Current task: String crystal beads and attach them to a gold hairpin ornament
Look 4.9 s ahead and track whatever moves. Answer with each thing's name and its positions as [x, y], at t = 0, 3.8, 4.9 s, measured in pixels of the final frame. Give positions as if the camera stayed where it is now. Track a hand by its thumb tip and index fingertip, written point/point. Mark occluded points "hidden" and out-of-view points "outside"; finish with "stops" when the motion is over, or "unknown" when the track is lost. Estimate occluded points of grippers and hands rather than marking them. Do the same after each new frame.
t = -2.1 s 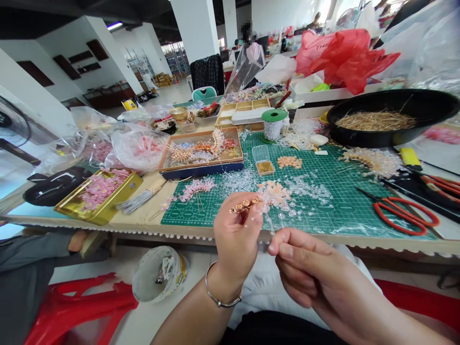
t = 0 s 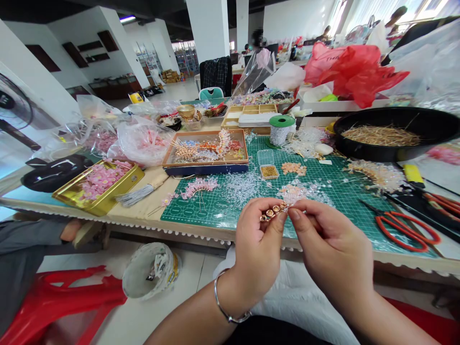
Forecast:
gold hairpin ornament with peach flowers and crystal beads: [285, 203] [311, 203] [306, 212]
left hand: [284, 213]/[284, 209] [286, 250]/[335, 232] [289, 255]/[299, 271]
right hand: [292, 212]/[286, 212] [311, 199]/[304, 209] [290, 204]/[296, 218]

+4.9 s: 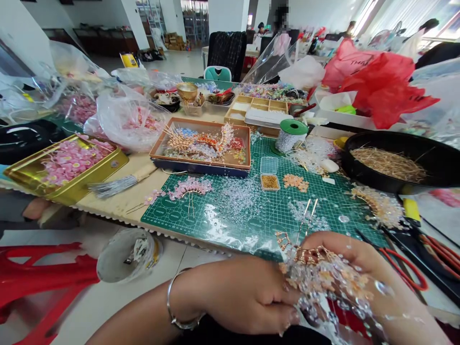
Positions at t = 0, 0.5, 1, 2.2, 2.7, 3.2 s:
gold hairpin ornament with peach flowers and crystal beads: [320, 268] [323, 260] [327, 253] [285, 236] [304, 249] [304, 266]
left hand: [291, 320]/[300, 343] [313, 272]/outside [307, 275]/[288, 274] [278, 230]/[271, 241] [297, 252]/[288, 252] [309, 279]/[307, 279]

